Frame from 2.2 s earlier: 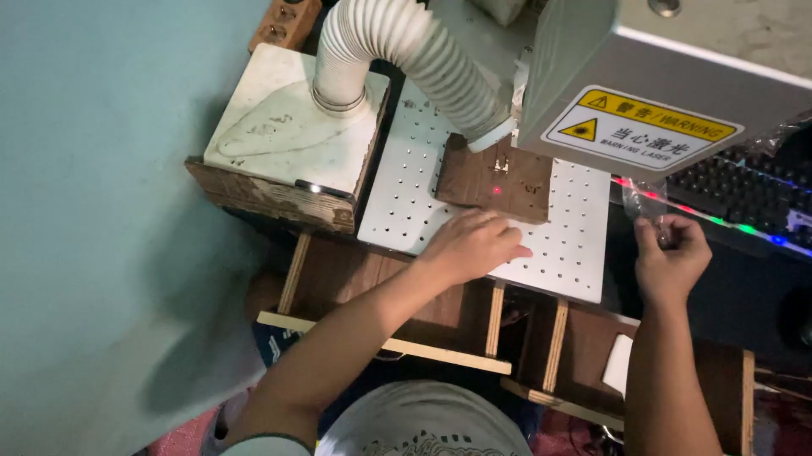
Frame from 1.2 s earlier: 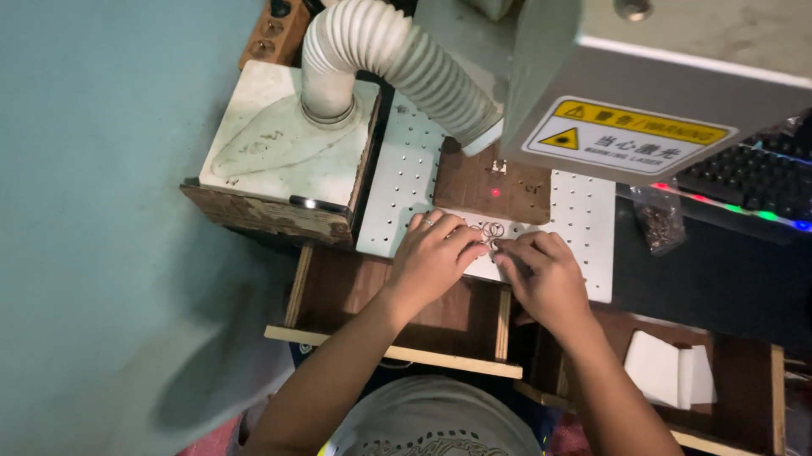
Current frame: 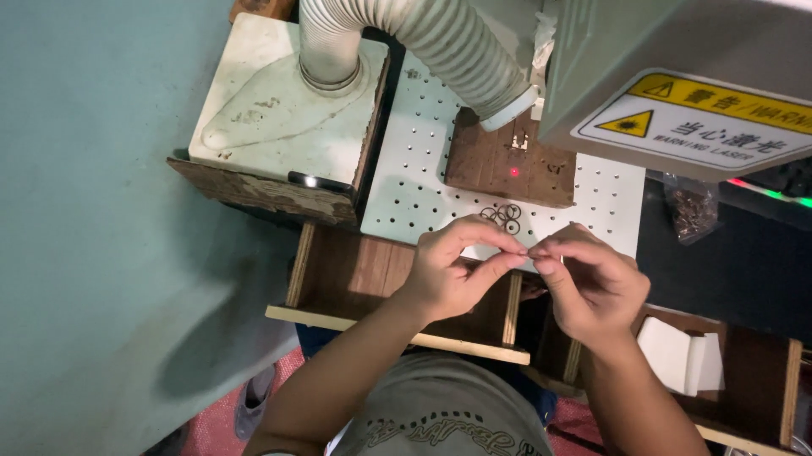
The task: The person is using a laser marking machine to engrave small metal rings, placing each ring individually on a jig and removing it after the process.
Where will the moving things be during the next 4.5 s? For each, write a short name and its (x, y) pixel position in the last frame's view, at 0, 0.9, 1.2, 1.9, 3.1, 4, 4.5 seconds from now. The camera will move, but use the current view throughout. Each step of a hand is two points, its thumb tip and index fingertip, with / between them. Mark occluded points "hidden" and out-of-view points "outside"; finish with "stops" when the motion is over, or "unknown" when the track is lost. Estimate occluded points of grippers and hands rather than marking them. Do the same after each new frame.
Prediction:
small metal ring: (528, 255) (527, 270) (528, 278) (553, 305) (559, 320) (527, 154) (518, 147)
left hand: (524, 258)/(515, 242) (526, 272)/(502, 251) (526, 274)/(503, 254) (551, 330)/(544, 304) (531, 315)/(557, 322) (497, 157)/(497, 151) (505, 151)/(507, 143)
right hand: (531, 260)/(543, 245) (536, 266)/(545, 265) (538, 276)/(553, 271) (565, 322)/(574, 309) (570, 335)/(578, 315) (547, 146)/(553, 143) (536, 173)/(544, 160)

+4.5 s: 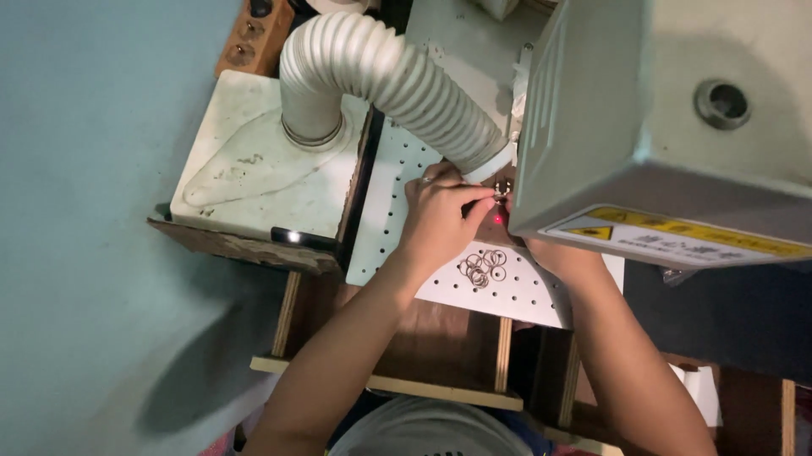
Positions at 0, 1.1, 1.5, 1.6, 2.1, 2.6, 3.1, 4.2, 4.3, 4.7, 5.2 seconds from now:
wooden jig block with clip: (497, 218) (497, 218) (497, 218) (497, 218) (487, 225) (483, 227) stops
left hand: (490, 203)/(491, 195) (493, 206)/(491, 200) (465, 216)/(467, 204) (446, 242)/(439, 204) (447, 252)/(441, 208) (443, 258)/(439, 213) (442, 261)/(438, 216) (441, 262)/(437, 218) (442, 262)/(437, 218) (441, 263)/(437, 218) (445, 266)/(432, 210)
right hand: (522, 221)/(530, 208) (535, 247)/(546, 225) (544, 257)/(560, 231) (546, 259)/(562, 232) (529, 262)/(547, 272) (529, 275)/(546, 266) (526, 269)/(543, 260) (532, 276)/(545, 260) (532, 278)/(545, 261) (530, 271)/(547, 272) (541, 276)/(562, 285)

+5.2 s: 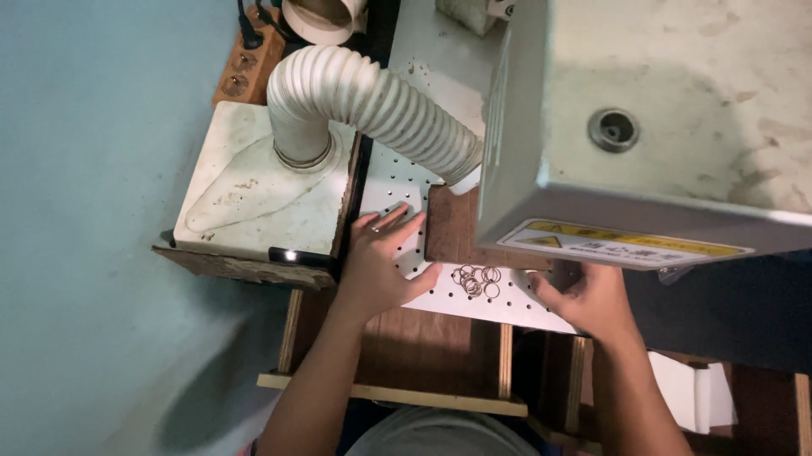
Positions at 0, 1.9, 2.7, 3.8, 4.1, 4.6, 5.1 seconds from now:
wooden jig block with clip: (467, 234) (483, 238) stops
left hand: (439, 271)/(423, 218) (427, 253)/(417, 233) (432, 250)/(428, 238) (537, 362)/(541, 352) (532, 363)/(543, 353) (523, 348)/(529, 339) (526, 358)/(530, 353)

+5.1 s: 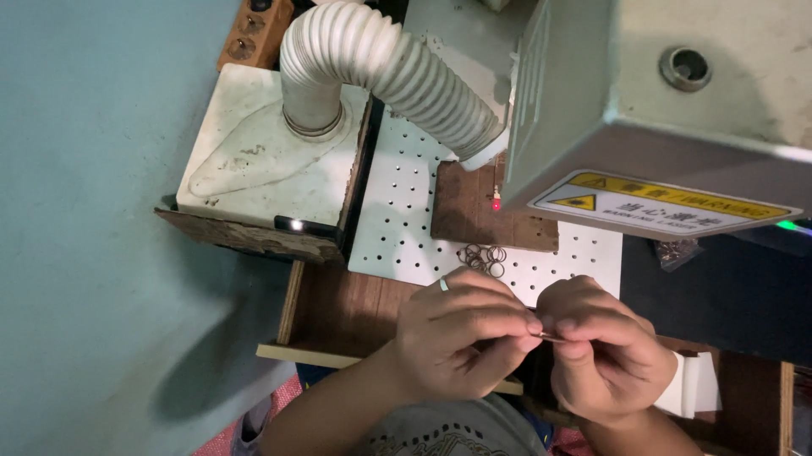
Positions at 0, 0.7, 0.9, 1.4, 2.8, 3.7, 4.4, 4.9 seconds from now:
small metal ring: (549, 337) (556, 363) (554, 355) (552, 346) (506, 275) (500, 203) stops
left hand: (531, 330)/(535, 327) (531, 353)/(541, 344) (528, 346)/(539, 335) (528, 343)/(535, 331) (467, 246)/(469, 243) (480, 207)/(481, 203) (489, 203)/(488, 199) (489, 203)/(489, 200)
right hand: (564, 341)/(561, 328) (555, 358)/(564, 344) (555, 351)/(561, 339) (555, 344)/(560, 329) (511, 281)/(511, 281) (501, 203)/(521, 200) stops

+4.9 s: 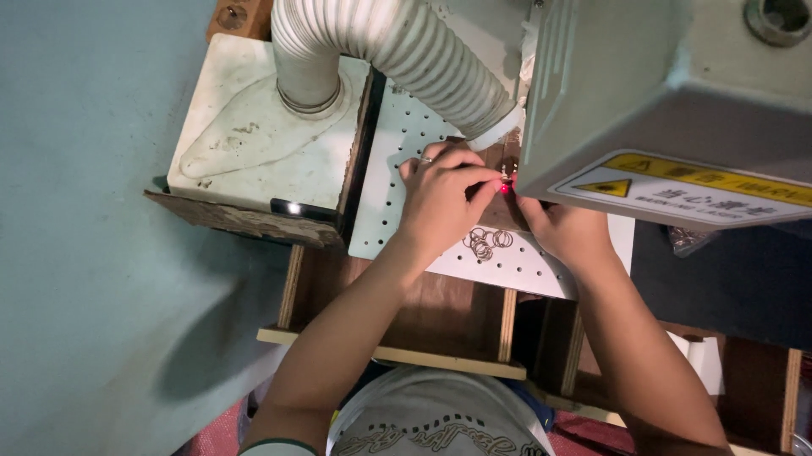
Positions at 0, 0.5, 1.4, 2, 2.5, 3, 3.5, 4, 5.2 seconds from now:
left hand: (496, 185)/(496, 181) (496, 184)/(495, 183) (455, 229)/(442, 179) (454, 230)/(441, 180) (454, 229)/(441, 178) (453, 230)/(440, 178) (454, 233)/(438, 175) (453, 234)/(436, 172) (456, 228)/(448, 171)
right hand: (514, 181)/(525, 185) (519, 183)/(528, 183) (534, 239)/(562, 256) (536, 242)/(564, 256) (532, 239)/(558, 251) (535, 243)/(550, 225) (534, 245)/(550, 218) (537, 245)/(557, 222) (528, 175)/(533, 172)

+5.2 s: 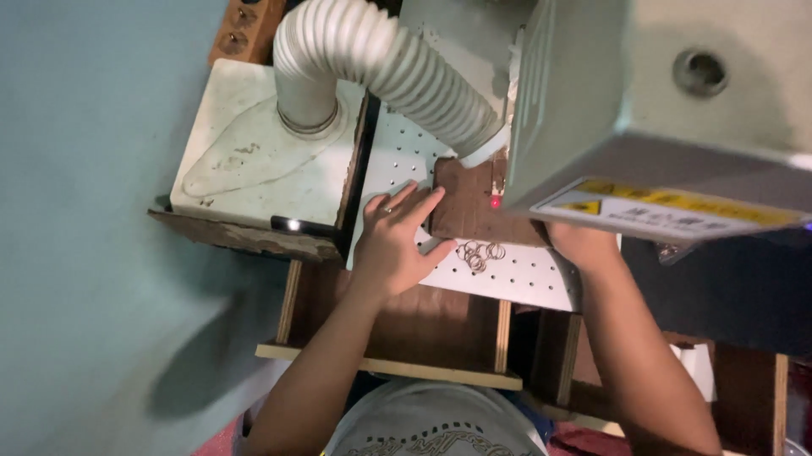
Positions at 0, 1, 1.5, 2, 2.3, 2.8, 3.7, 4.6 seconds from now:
small metal ring: hidden (486, 249) (484, 253) (508, 265) (536, 264) (507, 230) (500, 201) (500, 202)
left hand: (450, 244)/(441, 191) (441, 236)/(426, 187) (441, 234)/(432, 200) (437, 247)/(440, 236) (496, 280)/(502, 267) (492, 233)/(498, 228) (490, 202)/(491, 195) (491, 202)/(491, 196)
right hand: (518, 193)/(523, 189) (501, 251)/(503, 247) (496, 263)/(497, 257) (520, 255)/(516, 253) (539, 258)/(540, 250) (513, 230)/(513, 228) (510, 204)/(508, 200) (512, 203)/(508, 196)

